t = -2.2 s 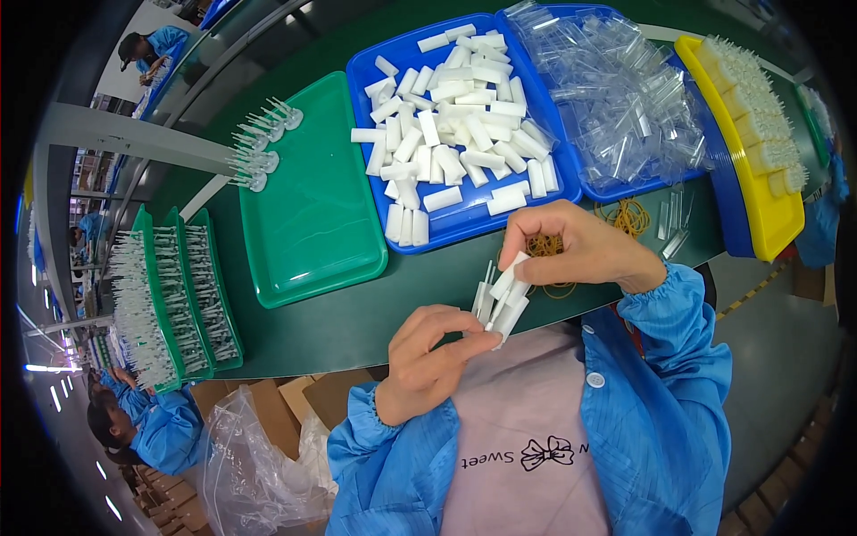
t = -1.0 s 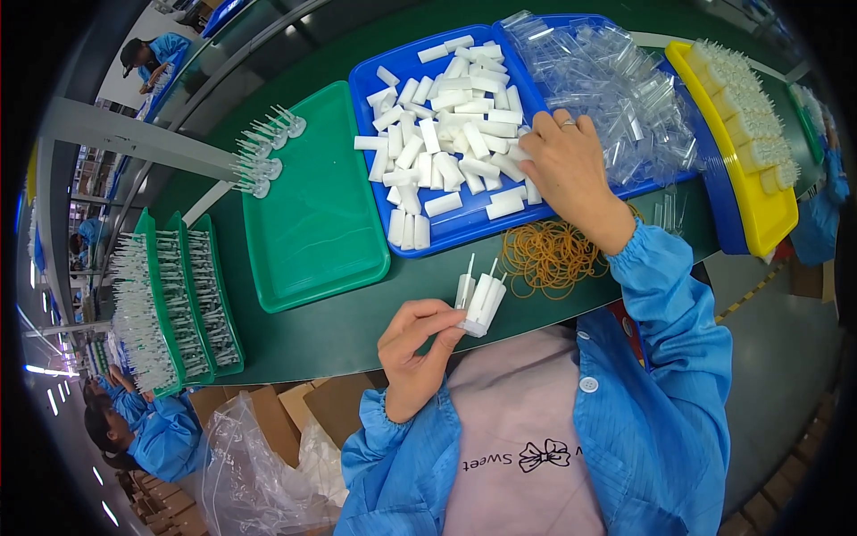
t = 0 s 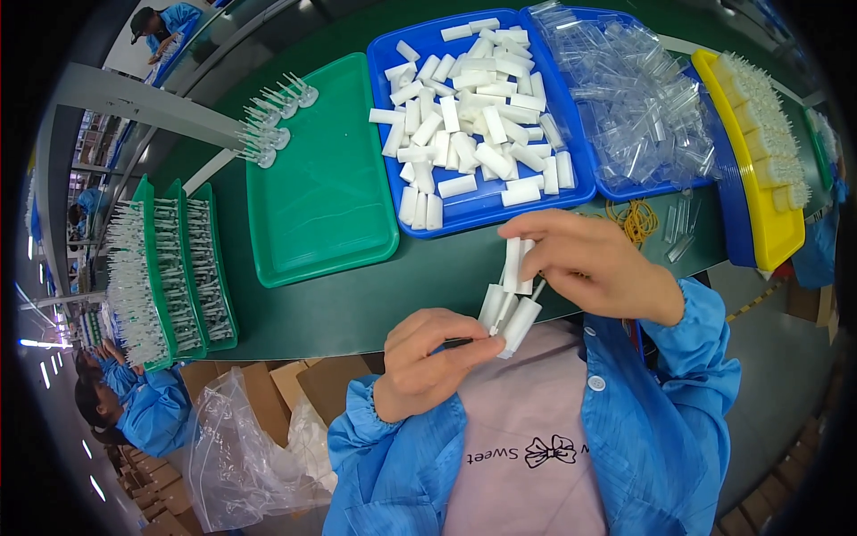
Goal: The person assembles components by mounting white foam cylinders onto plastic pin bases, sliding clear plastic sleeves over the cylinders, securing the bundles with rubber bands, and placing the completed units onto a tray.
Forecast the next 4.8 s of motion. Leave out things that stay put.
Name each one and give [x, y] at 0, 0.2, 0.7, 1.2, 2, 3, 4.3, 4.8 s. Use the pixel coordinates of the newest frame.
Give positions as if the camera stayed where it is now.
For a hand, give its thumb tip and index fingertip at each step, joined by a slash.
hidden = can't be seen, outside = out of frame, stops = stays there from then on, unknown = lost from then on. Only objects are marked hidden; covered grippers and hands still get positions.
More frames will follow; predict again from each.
plastic pin base with foam cylinders: [506, 322] [511, 320] [511, 331] [502, 334] [459, 291] [448, 289] [423, 283] [417, 280]
white foam cylinder: [517, 265] [537, 279] [515, 331] hidden hidden hidden hidden hidden
clear plastic sleeve: [552, 131] [552, 131] [552, 131] [552, 131] [552, 131] [552, 131] [574, 106] [629, 227]
left hand: [480, 353]/[498, 339] [490, 360]/[508, 347] [495, 371]/[513, 365] [519, 355]/[483, 270] [460, 316]/[442, 263] [448, 311]/[429, 261] [421, 304]/[401, 257] [411, 302]/[394, 250]
right hand: [542, 272]/[535, 266] [549, 269]/[545, 258] [527, 322]/[525, 311] [513, 332]/[501, 318] [544, 146]/[531, 106] [575, 69]/[574, 57] [580, 97]/[583, 83] [631, 242]/[641, 229]

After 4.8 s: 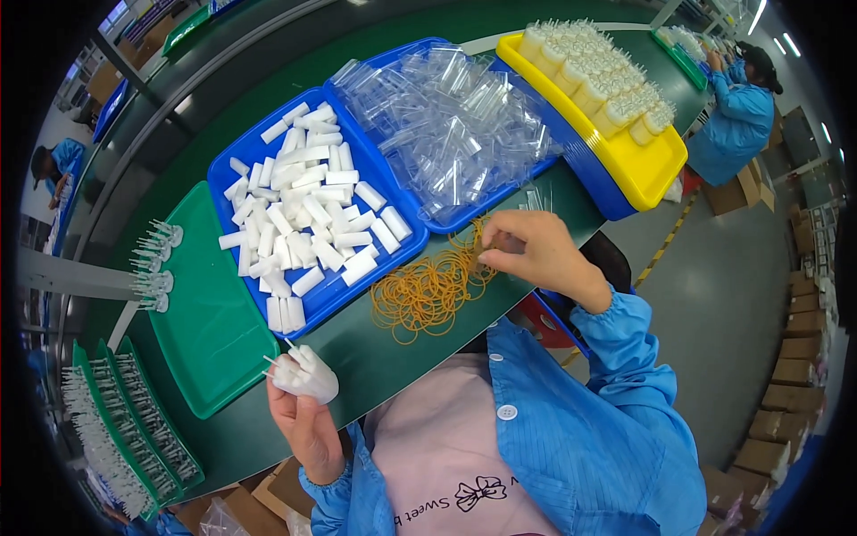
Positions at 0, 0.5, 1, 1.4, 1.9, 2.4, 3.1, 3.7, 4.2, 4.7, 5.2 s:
plastic pin base with foam cylinders: [305, 375] [297, 378] [296, 374] [307, 374] [401, 344] [398, 345] [402, 341] [404, 335] [393, 330] [392, 326] [387, 321]
clear plastic sleeve: hidden hidden hidden [537, 204] [473, 311] [422, 329] [433, 329] [429, 323] [415, 310] [412, 300] [424, 298]
left hand: [304, 397]/[280, 355] [295, 399]/[272, 362] [293, 398]/[271, 359] [299, 400]/[278, 351] [408, 381]/[365, 339] [412, 379]/[377, 341] [406, 370]/[386, 344] [397, 359]/[383, 331] [389, 351]/[379, 325] [387, 345]/[370, 320] [373, 345]/[352, 313]
right hand: [488, 258]/[492, 242] [459, 249]/[468, 222] [499, 216]/[496, 191] [535, 202]/[529, 167] [464, 344]/[499, 270] [427, 364]/[444, 293] [434, 349]/[448, 300] [429, 342]/[438, 297] [421, 322]/[430, 283] [420, 305]/[425, 276] [436, 291]/[440, 268]

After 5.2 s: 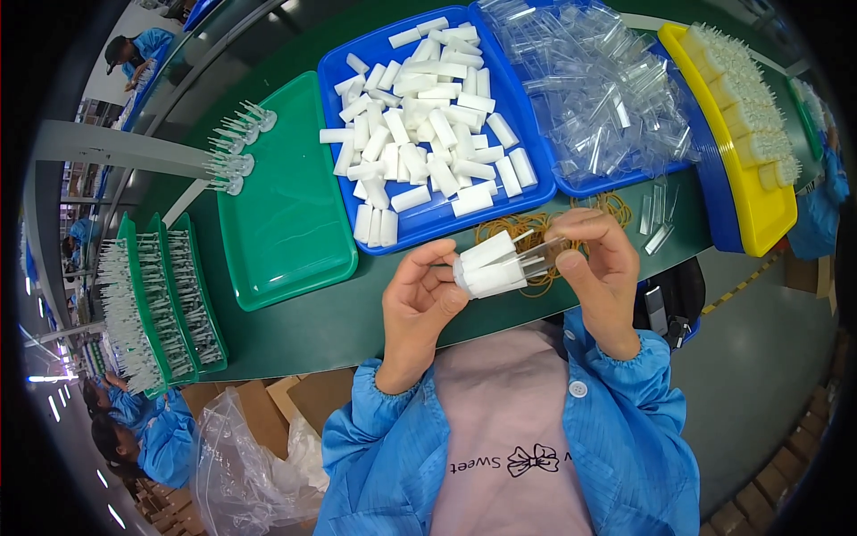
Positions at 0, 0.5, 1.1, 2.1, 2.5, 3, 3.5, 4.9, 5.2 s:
plastic pin base with foam cylinders: [489, 268] [502, 302] [510, 314] [474, 278] [516, 303] [512, 304] [520, 303] [526, 305] [528, 307]
clear plastic sleeve: [538, 259] [532, 308] [520, 327] [463, 286] [526, 319] [524, 321] hidden hidden hidden
clear plastic sleeve: [659, 239] [659, 239] [659, 239] [656, 257] [647, 285] [602, 271] [566, 291] [565, 277] [579, 285]
left hand: [466, 289]/[452, 248] [484, 339]/[464, 292] [494, 356]/[475, 309] [441, 305]/[440, 268] [492, 339]/[469, 274] [494, 341]/[480, 289] [499, 340]/[505, 295] [502, 347]/[518, 298] [507, 348]/[521, 299]
right hand: [553, 256]/[564, 233] [545, 310]/[559, 286] [535, 332]/[547, 306] [661, 267]/[661, 246] [648, 294]/[656, 259] [608, 267]/[620, 241] [568, 291]/[597, 258] [561, 282]/[581, 247] [565, 295]/[592, 259]

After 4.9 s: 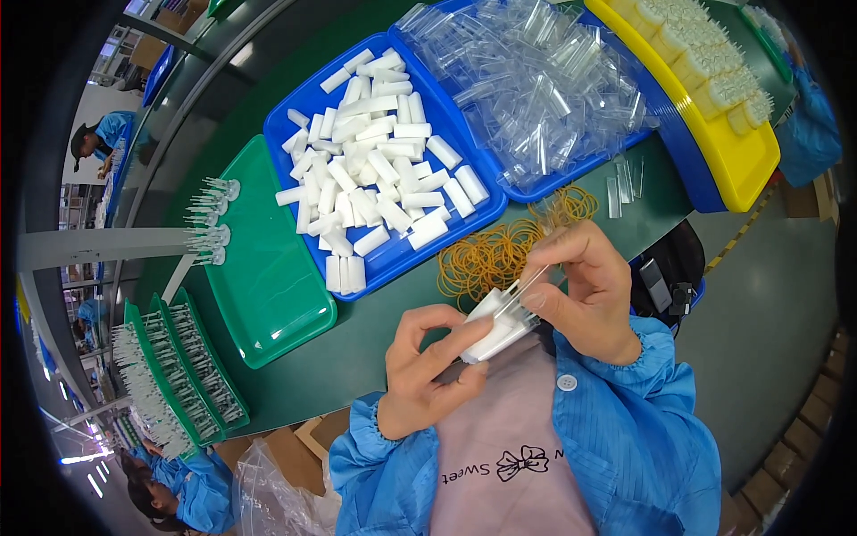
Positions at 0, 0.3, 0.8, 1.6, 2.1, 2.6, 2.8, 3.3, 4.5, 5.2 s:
plastic pin base with foam cylinders: [493, 326] [495, 327] [489, 324] [484, 316] [467, 299] [466, 303] [469, 316] [450, 301] [486, 320] [490, 319]
clear plastic sleeve: [522, 293] [538, 299] [539, 311] [518, 304] [501, 284] [481, 315] [467, 333] [461, 315] [502, 330] hidden
clear plastic sleeve: hidden hidden hidden hidden hidden hidden hidden hidden [564, 263] [530, 295]
left hand: [480, 368]/[481, 322] [484, 369]/[484, 323] [476, 362]/[491, 337] [471, 350]/[472, 326] [453, 338]/[431, 286] [456, 342]/[433, 303] [460, 351]/[437, 311] [432, 336]/[411, 298] [480, 362]/[445, 334] [487, 363]/[469, 322]
right hand: [516, 302]/[529, 263] [520, 316]/[538, 275] [528, 330]/[547, 288] [523, 304]/[531, 271] [529, 274]/[535, 242] [508, 309]/[514, 290] [497, 326]/[502, 306] [568, 267]/[562, 235] [567, 272]/[581, 200] [522, 315]/[547, 253]

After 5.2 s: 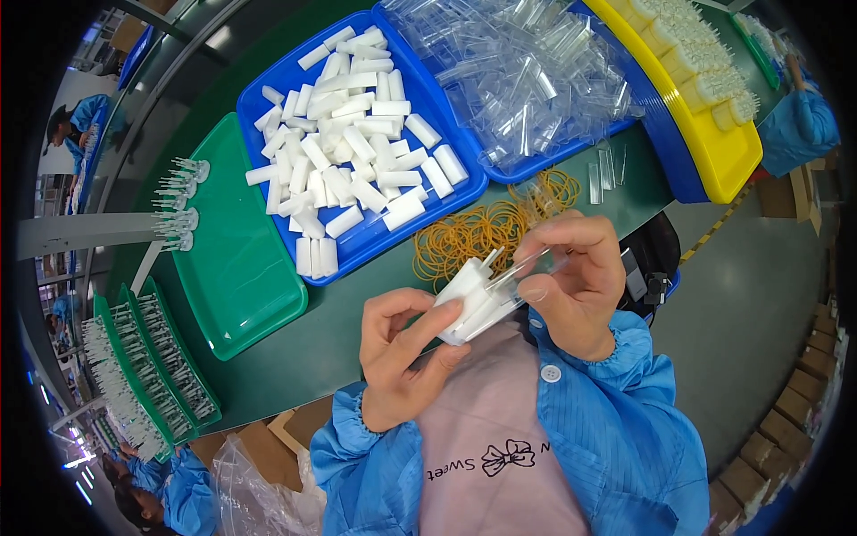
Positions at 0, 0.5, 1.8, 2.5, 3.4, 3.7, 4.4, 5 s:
plastic pin base with foam cylinders: [473, 301] [482, 304] [499, 322] [507, 331] [497, 326] [456, 289] [454, 273] [459, 278]
clear plastic sleeve: [518, 275] [527, 276] [538, 314] [555, 350] [536, 317] [518, 275] [504, 251] [489, 285]
left hand: [469, 348]/[450, 305] [471, 347]/[468, 304] [486, 366]/[487, 321] [490, 373]/[509, 352] [485, 369]/[475, 327] [449, 336]/[414, 279] [430, 313]/[403, 253] [442, 314]/[417, 276]
right hand: [509, 296]/[537, 231] [523, 296]/[538, 231] [529, 353]/[558, 295] [549, 396]/[593, 344] [546, 343]/[562, 272] [537, 292]/[543, 246] [515, 256]/[529, 230] [511, 276]/[521, 255]

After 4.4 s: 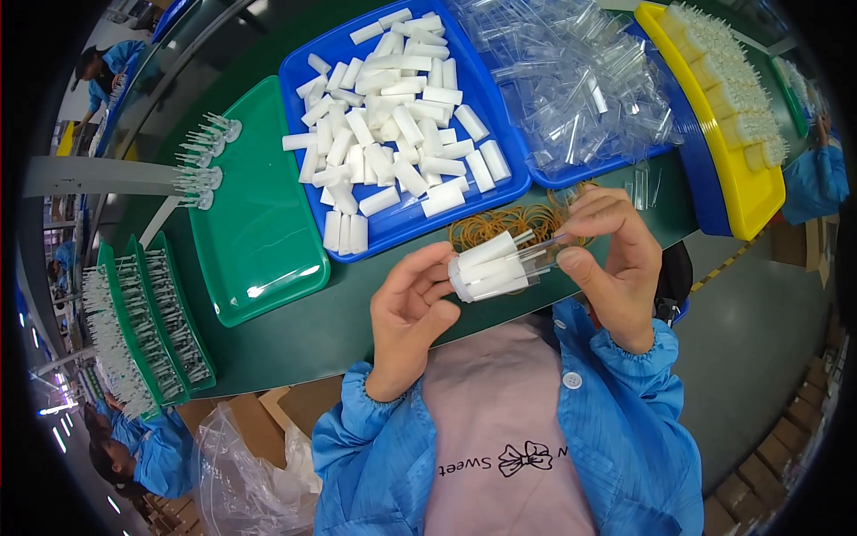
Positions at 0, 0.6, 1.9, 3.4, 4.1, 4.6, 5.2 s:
plastic pin base with foam cylinders: [487, 268] [491, 275] [502, 285] [493, 290] [494, 295] [504, 300] [510, 305]
clear plastic sleeve: [542, 253] [523, 284] [514, 302] [509, 304] hidden hidden hidden
clear plastic sleeve: hidden hidden hidden [596, 240] [561, 270] [552, 274] [559, 287]
left hand: [460, 305]/[438, 242] [470, 308]/[449, 266] [483, 333]/[459, 271] [472, 328]/[450, 267] [478, 331]/[465, 282] [486, 342]/[497, 296] [488, 349]/[500, 298]
right hand: [552, 259]/[569, 236] [545, 279]/[559, 259] [535, 308]/[545, 280] [616, 246]/[608, 213] [579, 269]/[571, 226] [577, 281]/[584, 243] [580, 292]/[589, 256]

